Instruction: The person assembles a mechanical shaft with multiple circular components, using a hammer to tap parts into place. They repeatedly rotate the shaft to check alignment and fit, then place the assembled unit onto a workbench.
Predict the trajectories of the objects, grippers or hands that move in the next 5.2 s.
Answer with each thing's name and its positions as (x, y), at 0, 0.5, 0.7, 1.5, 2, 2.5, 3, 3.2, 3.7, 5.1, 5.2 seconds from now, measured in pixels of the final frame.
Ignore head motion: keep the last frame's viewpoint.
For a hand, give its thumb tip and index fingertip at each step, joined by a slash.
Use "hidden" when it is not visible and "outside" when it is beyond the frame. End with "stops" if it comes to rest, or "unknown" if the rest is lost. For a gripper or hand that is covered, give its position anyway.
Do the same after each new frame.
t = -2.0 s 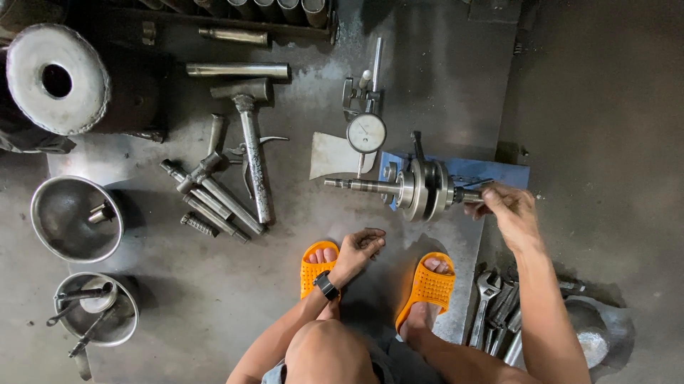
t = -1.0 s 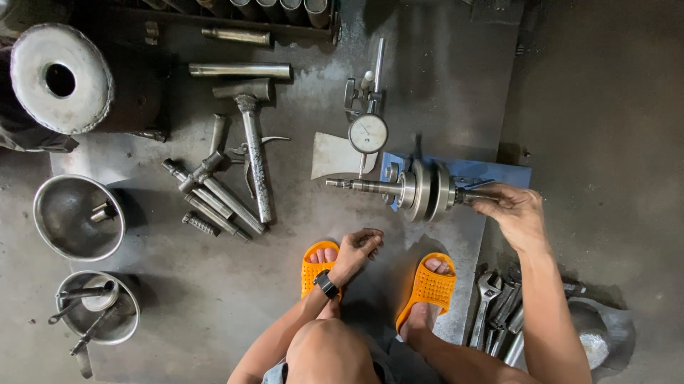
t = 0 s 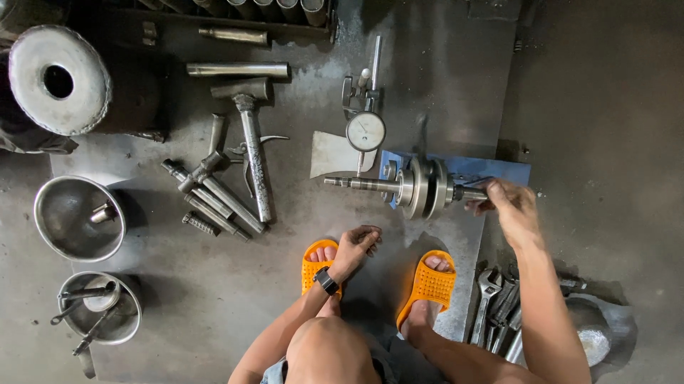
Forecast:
steel crankshaft with connecting rod: (424, 189) (424, 188) (424, 189) (423, 189) (424, 189) (423, 189) (420, 197) (419, 207) (455, 286) (423, 186) (422, 187)
left hand: (378, 232)/(378, 232) (377, 232)/(378, 232) (377, 233)/(378, 232) (376, 232)/(377, 232) (375, 231)/(377, 233) (374, 232)/(376, 233) (370, 235)/(370, 235) (329, 227)/(335, 229) (426, 193)/(480, 200) (377, 191)/(374, 171) (364, 193)/(362, 173)
right hand: (487, 182)/(473, 195) (465, 209)/(475, 183) (482, 191)/(472, 190) (471, 203)/(475, 193) (471, 202)/(475, 195) (521, 173)/(499, 169) (414, 193)/(422, 172) (427, 231)/(426, 224) (592, 356)/(547, 323) (481, 204)/(483, 175) (498, 198)/(498, 182)

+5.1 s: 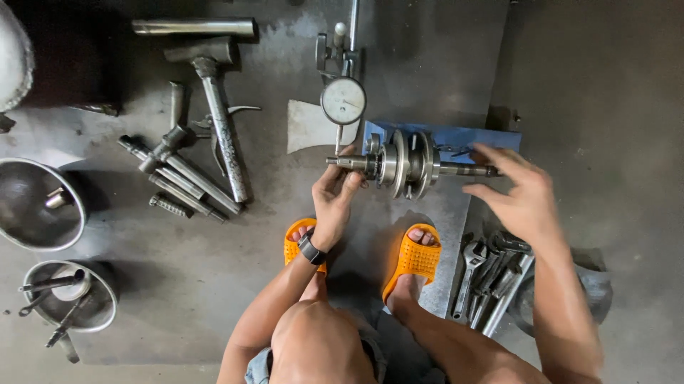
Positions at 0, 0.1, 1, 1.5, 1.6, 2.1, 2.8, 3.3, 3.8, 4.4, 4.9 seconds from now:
dial indicator on stand: (343, 96) (343, 96) (346, 101) (361, 101) stops
left hand: (359, 172)/(355, 149) (345, 174)/(342, 152) (334, 80)/(325, 31) (339, 85)/(336, 31) (340, 85)/(337, 32) (339, 86)/(336, 32) (342, 86)/(336, 32) (349, 89)/(329, 32) (339, 195)/(339, 185) (354, 216)/(355, 209) (353, 215)/(355, 209)
right hand: (472, 183)/(475, 152) (489, 176)/(490, 158) (503, 170)/(494, 173) (490, 182)/(489, 170) (489, 184)/(490, 169) (490, 184)/(491, 169) (498, 172)/(488, 169) (485, 185)/(490, 167) (507, 173)/(491, 157) (515, 168)/(488, 171) (492, 176)/(489, 175)

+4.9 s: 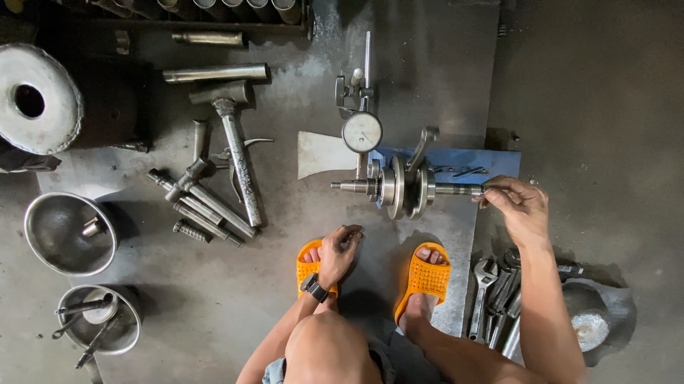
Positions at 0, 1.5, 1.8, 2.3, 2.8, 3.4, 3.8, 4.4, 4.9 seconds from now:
steel crankshaft with connecting rod: (407, 187) (410, 206) (446, 260) (550, 298) outside (646, 343) (544, 311) (408, 197) (406, 188)
left hand: (359, 234)/(361, 228) (367, 208)/(367, 213) (382, 222)/(415, 221) (637, 289)/(629, 288) (439, 226)/(458, 204) (504, 268)/(509, 257) (501, 305)/(493, 294) (371, 207)/(366, 205) (372, 196)/(366, 194)
right hand: (487, 192)/(485, 191) (487, 215)/(491, 207) (477, 315)/(511, 273) (535, 311)/(524, 258) (664, 374)/outside (614, 340)/(647, 337) (540, 343)/(582, 272) (443, 207)/(439, 198) (439, 198)/(438, 189)

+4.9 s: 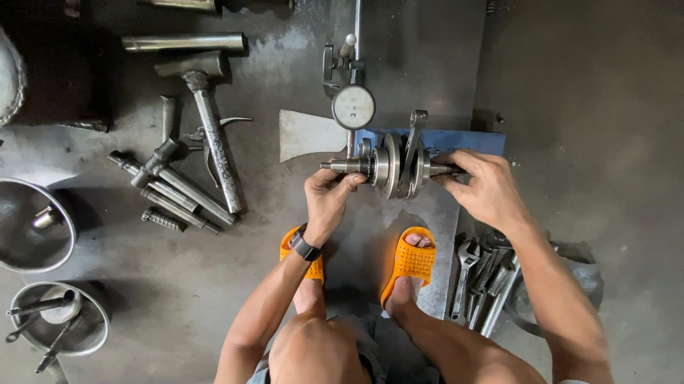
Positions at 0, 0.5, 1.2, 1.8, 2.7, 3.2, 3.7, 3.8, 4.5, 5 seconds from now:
left hand: (364, 176)/(358, 174) (366, 173)/(361, 170) (351, 222)/(345, 209) (354, 225)/(350, 215) (352, 222)/(351, 216) (352, 219)/(350, 215) (301, 158)/(307, 147) (306, 153)/(314, 143) (331, 196)/(341, 194) (336, 199)/(345, 198)
right hand: (436, 176)/(434, 167) (482, 163)/(479, 182) (486, 169)/(476, 163) (473, 181)/(479, 162) (483, 166)/(473, 176) (475, 178)/(477, 156) (479, 173)/(477, 160) (490, 166)/(475, 168) (480, 175)/(478, 160) (480, 174)/(478, 170)

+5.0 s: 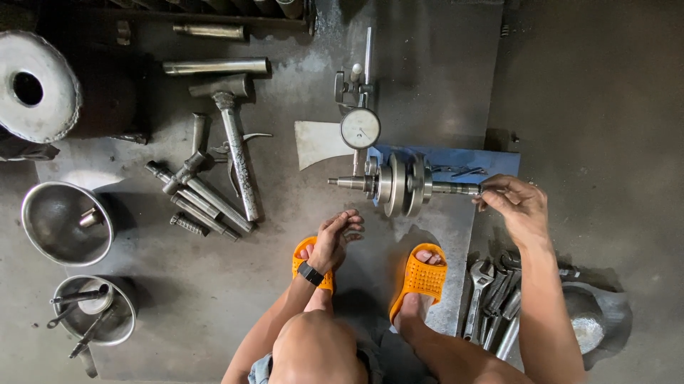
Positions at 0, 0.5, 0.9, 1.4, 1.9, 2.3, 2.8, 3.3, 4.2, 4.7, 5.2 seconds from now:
steel crankshaft with connecting rod: (405, 185) (405, 184) (404, 184) (405, 184) (410, 218) (466, 275) (550, 265) outside (509, 277) (404, 197) (402, 187)
left hand: (346, 213)/(355, 212) (346, 213)/(356, 212) (346, 213)/(356, 212) (365, 198)/(363, 188) (372, 214)/(364, 226) (406, 229)/(438, 229) (614, 308)/(639, 253) (369, 180)/(390, 165) (459, 277)/(456, 259) (368, 204)/(364, 201) (366, 192)/(362, 189)
right hand: (484, 195)/(483, 191) (493, 189)/(482, 191) (481, 198)/(486, 185) (481, 193)/(479, 185) (490, 230)/(496, 220) (505, 261)/(481, 223) (542, 295)/(584, 282) outside (530, 312)/(552, 266) (439, 207)/(438, 204) (435, 200)/(429, 190)

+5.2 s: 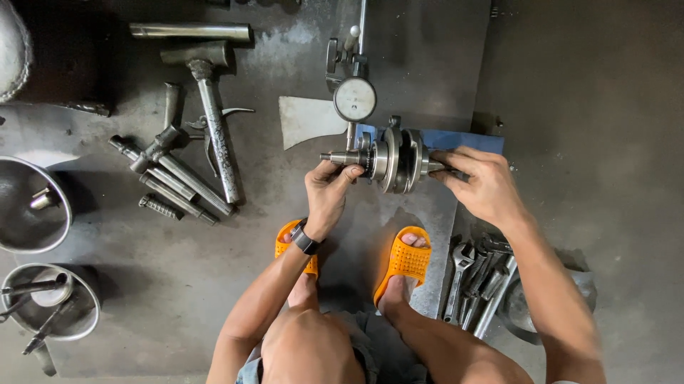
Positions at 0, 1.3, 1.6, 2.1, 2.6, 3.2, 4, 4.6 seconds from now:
left hand: (361, 167)/(356, 164) (354, 214)/(353, 207) stops
right hand: (434, 173)/(428, 162) (475, 172)/(474, 165) (473, 171)/(472, 169) (471, 166)/(468, 175) (483, 164)/(473, 155) (472, 171)/(471, 170) (485, 164)/(471, 162) (465, 186)/(480, 145)

